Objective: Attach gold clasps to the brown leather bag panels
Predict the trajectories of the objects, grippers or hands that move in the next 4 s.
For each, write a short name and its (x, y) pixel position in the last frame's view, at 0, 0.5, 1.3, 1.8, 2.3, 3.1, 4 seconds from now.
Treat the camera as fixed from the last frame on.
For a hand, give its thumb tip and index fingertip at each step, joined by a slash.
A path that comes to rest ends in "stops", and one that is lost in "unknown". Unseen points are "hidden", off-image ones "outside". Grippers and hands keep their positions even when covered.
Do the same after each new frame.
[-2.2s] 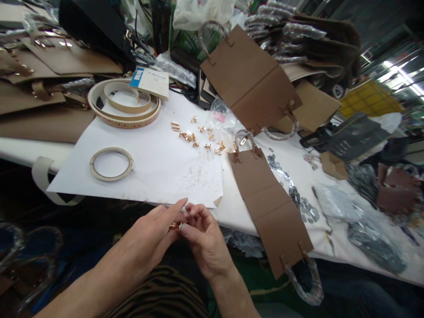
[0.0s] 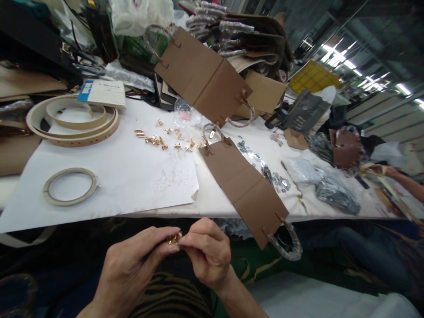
brown leather bag panel with handles: (242, 190) (242, 190) (243, 191) (247, 189) (218, 200) (211, 201) (211, 199)
gold turn-lock clasp: (175, 238) (208, 210) (235, 187) (230, 188) (201, 174) (177, 179) (177, 181)
right hand: (183, 243)/(177, 240) (188, 240)/(179, 233) (235, 182)/(233, 180) (235, 183)/(229, 182) (205, 171)/(200, 171) (183, 176)/(178, 176) (180, 177)/(176, 181)

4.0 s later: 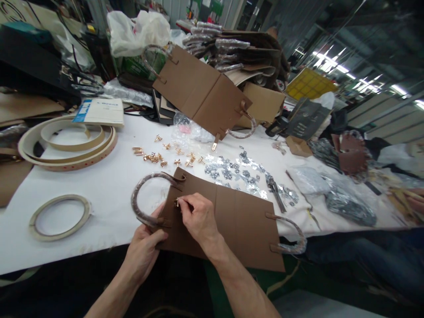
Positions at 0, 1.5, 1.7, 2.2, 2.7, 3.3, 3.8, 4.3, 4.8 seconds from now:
brown leather bag panel with handles: (215, 221) (218, 223) (216, 223) (215, 225) (216, 227) (215, 227) (215, 231) stops
left hand: (170, 233)/(171, 204) (173, 231)/(174, 207) (172, 231)/(173, 204) (170, 228)/(171, 203) (169, 227)/(171, 202) (171, 222)/(168, 202) (146, 226)/(152, 211) (142, 224)/(150, 210) (140, 222)/(149, 210)
right hand: (181, 200)/(176, 203) (179, 208)/(177, 202) (179, 206)/(176, 203) (178, 202)/(177, 199) (176, 206)/(175, 203) (176, 207)/(172, 202) (191, 177)/(185, 175) (160, 154)/(149, 149) (132, 151)/(130, 150)

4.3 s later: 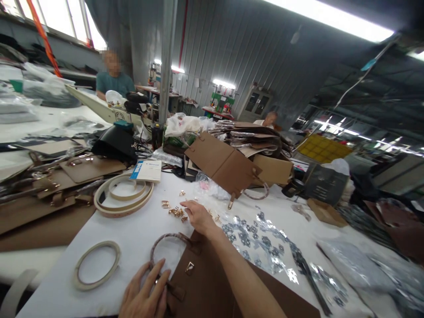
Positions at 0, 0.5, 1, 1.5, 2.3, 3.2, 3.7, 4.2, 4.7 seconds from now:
small gold strap clasp: hidden hidden (205, 210) (211, 247) (220, 241) (210, 239) (203, 237) (201, 238) (202, 242)
left hand: (158, 288)/(168, 271) (155, 285)/(167, 271) (166, 271)/(169, 253) (198, 241)/(196, 242) (214, 234)/(209, 231) (215, 221)/(206, 226) (208, 226)/(202, 225) (201, 235)/(195, 237) (202, 230)/(197, 239)
right hand: (186, 210)/(178, 205) (163, 203)/(162, 203) (205, 208)/(204, 199) (211, 242)/(208, 241) (221, 241)/(218, 241) (210, 243)/(210, 231) (205, 244)/(203, 231) (205, 244)/(199, 237) (205, 245)/(201, 241)

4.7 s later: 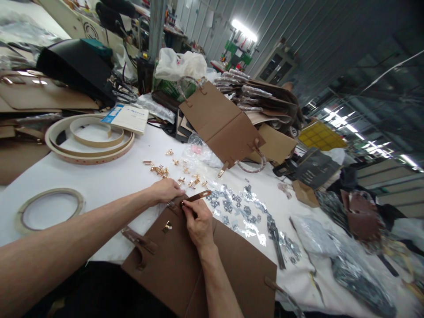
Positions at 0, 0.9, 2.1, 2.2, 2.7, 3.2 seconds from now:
small gold strap clasp: (183, 203) (182, 204) hidden hidden (172, 197) (172, 197)
small gold strap clasp: hidden hidden (145, 159) (145, 157) (181, 193) (153, 242)
left hand: (185, 192)/(178, 200) (181, 203)/(176, 203) (172, 185)/(175, 181) (172, 186)/(174, 181) (158, 182)/(162, 173) (147, 247)/(141, 244)
right hand: (186, 207)/(181, 203) (186, 208)/(181, 204) (144, 161)/(141, 159) (143, 161)/(142, 161) (186, 191)/(183, 184) (155, 245)/(155, 243)

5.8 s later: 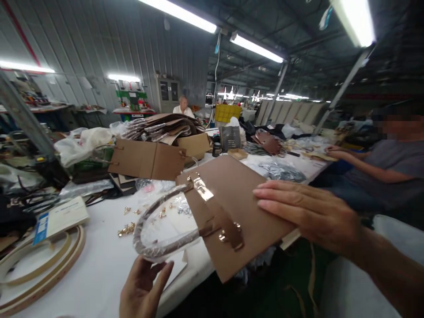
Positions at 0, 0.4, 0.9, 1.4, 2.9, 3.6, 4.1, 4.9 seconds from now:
brown leather bag panel with handles: (235, 203) (264, 261) (195, 273) (191, 273) (194, 267) stops
left hand: (170, 261)/(160, 248) (167, 307)/(170, 245) (162, 294)/(153, 271) unknown
right hand: (273, 216)/(258, 202) (234, 215)/(218, 203) (198, 236)/(186, 228) (192, 239)/(180, 224) (176, 225)/(173, 218) (189, 212)/(187, 207) (195, 202)/(192, 201) (200, 196)/(197, 193)

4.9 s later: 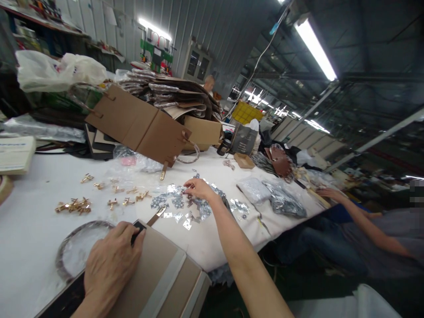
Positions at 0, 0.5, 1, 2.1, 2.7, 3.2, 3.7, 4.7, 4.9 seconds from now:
silver metal backing plate: hidden (191, 202) (189, 204) (137, 234) (136, 236) (138, 236) (138, 236) hidden hidden
silver metal backing plate: hidden hidden hidden hidden hidden hidden (157, 199) (103, 275) (102, 274)
left hand: (141, 230)/(136, 237) (143, 231)/(136, 235) (141, 241)/(131, 234) (144, 243)/(132, 238) (143, 242)/(132, 238) (117, 270)/(115, 258) (116, 276)/(114, 258) (111, 280)/(109, 261) (111, 280)/(109, 262)
right hand: (186, 193)/(183, 189) (191, 207)/(188, 204) (191, 208)/(190, 208) (138, 235)/(137, 236) (139, 237)/(139, 232) (141, 228)/(145, 227) (159, 205)/(156, 199) (108, 268)/(104, 270) (106, 268)/(102, 272)

